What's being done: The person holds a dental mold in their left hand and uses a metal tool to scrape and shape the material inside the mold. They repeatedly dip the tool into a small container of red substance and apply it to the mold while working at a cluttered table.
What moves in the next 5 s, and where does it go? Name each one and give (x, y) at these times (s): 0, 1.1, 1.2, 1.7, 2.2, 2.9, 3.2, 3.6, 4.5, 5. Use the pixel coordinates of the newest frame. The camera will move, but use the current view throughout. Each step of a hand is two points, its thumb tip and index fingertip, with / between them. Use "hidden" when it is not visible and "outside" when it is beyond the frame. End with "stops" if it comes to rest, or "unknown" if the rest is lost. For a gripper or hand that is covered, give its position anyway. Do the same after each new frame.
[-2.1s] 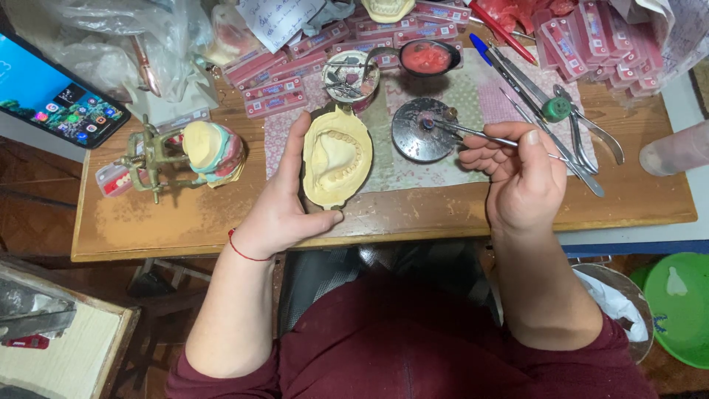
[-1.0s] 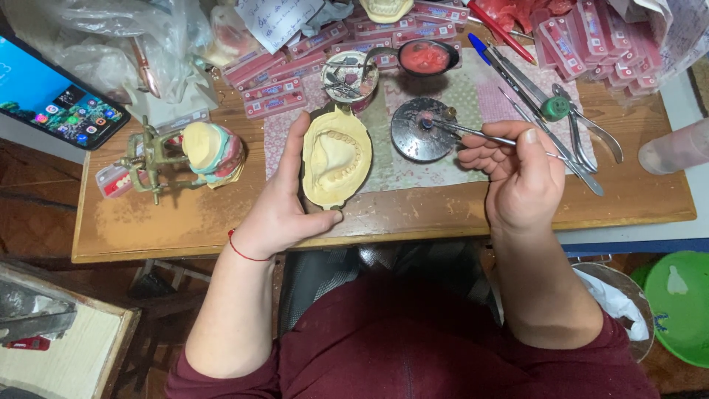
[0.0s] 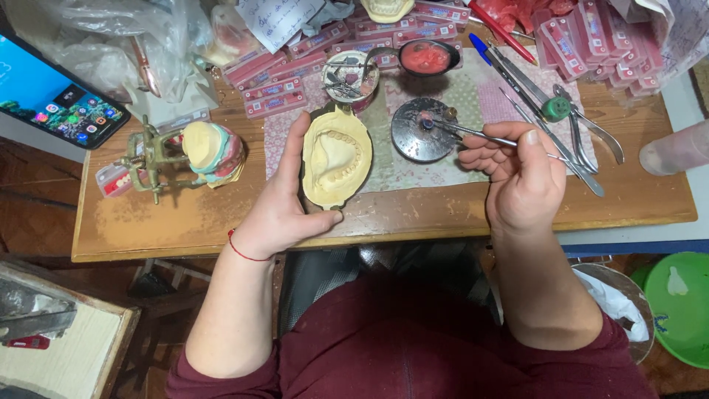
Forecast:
thin metal wax carving tool: (495, 139) (496, 139) (496, 139) (497, 139) (497, 140) (430, 198) (418, 202) (416, 204) (387, 179) (398, 180)
left hand: (338, 219)/(308, 112) (338, 220)/(308, 113) (339, 219)/(307, 113) (338, 220)/(308, 113) (339, 220)/(308, 115) (335, 222)/(310, 125) stops
right hand: (536, 132)/(494, 128) (534, 131)/(495, 129) (534, 132)/(495, 130) (536, 133)/(497, 130) (536, 132)/(497, 130) (444, 193)/(423, 189) (430, 199)/(409, 194) (428, 199)/(408, 201) (366, 168)/(374, 184) (373, 171)/(367, 181)

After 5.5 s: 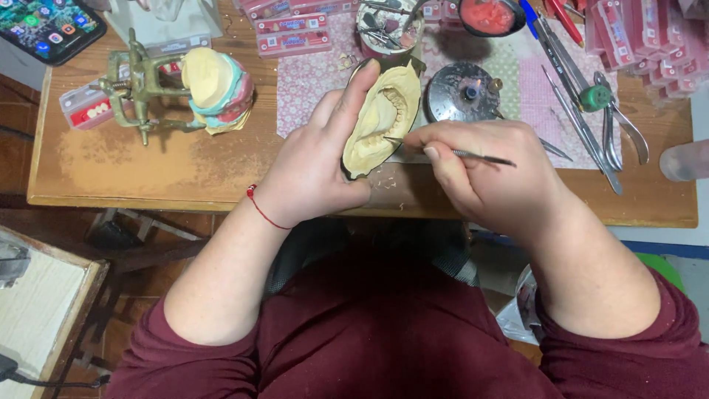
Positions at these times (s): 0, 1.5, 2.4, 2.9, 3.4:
thin metal wax carving tool: (451, 151) (467, 172) (463, 169) (440, 202) (453, 196)
left hand: (365, 182)/(372, 64) (354, 181)/(363, 71) (348, 181)/(371, 76) (349, 181)/(378, 80) (347, 180)/(379, 80)
right hand: (430, 146)/(415, 141) (465, 165)/(445, 157) (450, 156)/(438, 160) (434, 203)/(427, 190) (442, 195)/(434, 182)

